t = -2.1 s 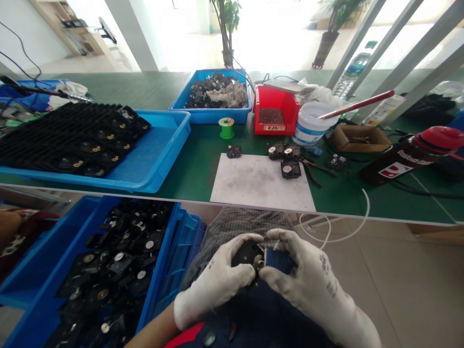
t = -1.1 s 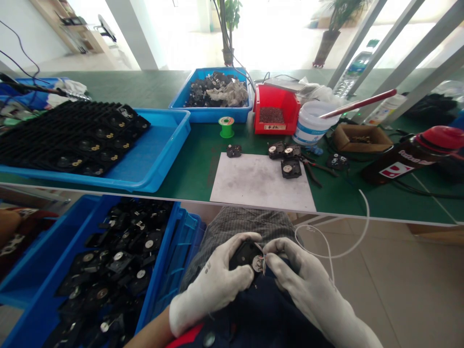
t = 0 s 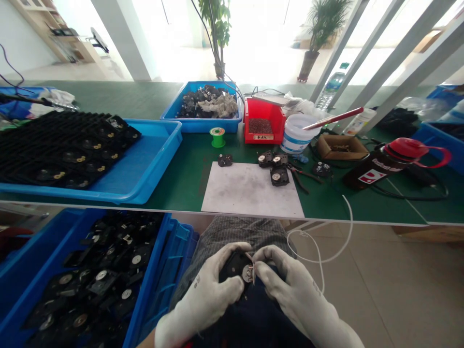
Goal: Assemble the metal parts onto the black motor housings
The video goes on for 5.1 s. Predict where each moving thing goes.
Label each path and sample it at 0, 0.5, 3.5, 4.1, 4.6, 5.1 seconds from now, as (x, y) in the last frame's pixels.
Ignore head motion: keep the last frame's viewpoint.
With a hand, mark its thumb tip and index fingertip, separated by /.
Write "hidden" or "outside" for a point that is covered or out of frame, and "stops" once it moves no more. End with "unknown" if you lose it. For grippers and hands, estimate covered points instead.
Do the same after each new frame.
black motor housing cover: (236, 266) (236, 264) (245, 215) (239, 216) (227, 196) (223, 184)
black gear mechanism with white wheel: (247, 274) (247, 272) (251, 206) (245, 209) (240, 168) (233, 155)
small flat metal blade: (254, 273) (253, 272) hidden (269, 255) stops
left hand: (244, 282)/(250, 250) (242, 281)/(248, 250) (258, 217)/(259, 213) (231, 184)/(258, 205) (223, 182)/(231, 181) (217, 176)/(220, 169)
right hand: (255, 263)/(255, 269) (253, 261)/(254, 268) (246, 218)/(262, 225) (243, 218)/(256, 223) (241, 162)/(248, 172) (229, 172)/(232, 182)

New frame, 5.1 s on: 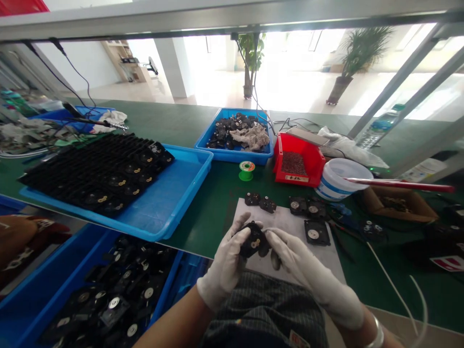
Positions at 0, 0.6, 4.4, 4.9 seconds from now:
black motor housing cover: (254, 241) (268, 245) hidden hidden
left hand: (250, 235)/(251, 219) (277, 251)/(270, 228) (351, 161)/(354, 156) (367, 130)/(361, 127)
right hand: (263, 230)/(262, 235) (283, 239)/(279, 254) unknown

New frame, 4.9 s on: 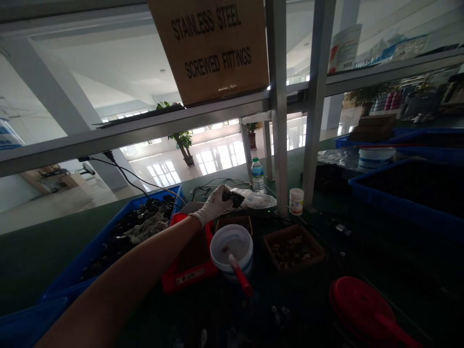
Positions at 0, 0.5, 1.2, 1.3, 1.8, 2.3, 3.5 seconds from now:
black motor housing cover: (233, 198) (185, 345) outside outside hidden outside outside
left hand: (235, 193)/(232, 190) (184, 332)/(183, 301) outside outside unknown

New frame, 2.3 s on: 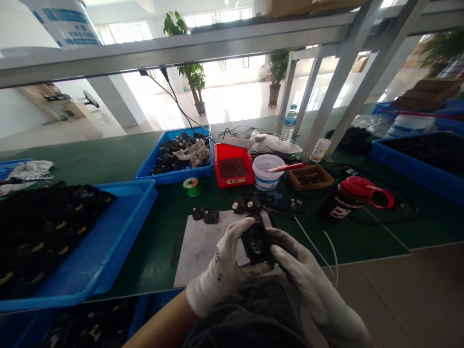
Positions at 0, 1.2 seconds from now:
left hand: (267, 264)/(253, 225) (249, 261)/(244, 250)
right hand: (272, 241)/(263, 232) (265, 254)/(253, 241)

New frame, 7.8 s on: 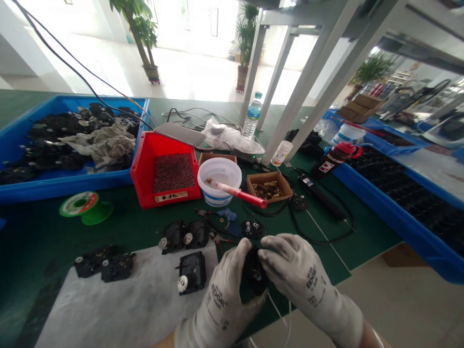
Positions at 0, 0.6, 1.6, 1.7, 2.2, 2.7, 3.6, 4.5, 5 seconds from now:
left hand: (252, 277)/(247, 245) (253, 282)/(248, 246) (250, 274)/(245, 243) (250, 274)/(245, 243) (253, 276)/(249, 245) (252, 273)/(253, 253) (248, 274)/(242, 243) stops
right hand: (265, 254)/(259, 255) (275, 186)/(276, 184) (267, 251)/(259, 254) (266, 252)/(260, 256) (260, 258)/(256, 240) (269, 249)/(258, 238) (280, 227)/(273, 222) (264, 193)/(264, 191) (266, 187)/(266, 189)

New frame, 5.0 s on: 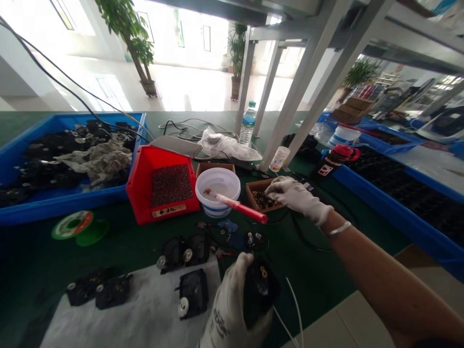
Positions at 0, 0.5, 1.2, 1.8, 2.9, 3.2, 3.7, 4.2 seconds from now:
black motor housing cover: (260, 287) (260, 287) (260, 291) (265, 288) (262, 282) (260, 285) (253, 292) (258, 301)
left hand: (254, 293)/(241, 255) (258, 297)/(249, 260) (256, 303)/(253, 264) (261, 304)/(259, 273) (255, 295)/(253, 264) (257, 297)/(255, 275) (254, 294)/(244, 278) (258, 305)/(251, 289)
right hand: (266, 195)/(266, 196) (271, 267)/(265, 266) (272, 274)/(264, 270) (274, 268)/(259, 257) (276, 262)/(261, 253) (278, 270)/(260, 257) (287, 312)/(282, 268) unknown

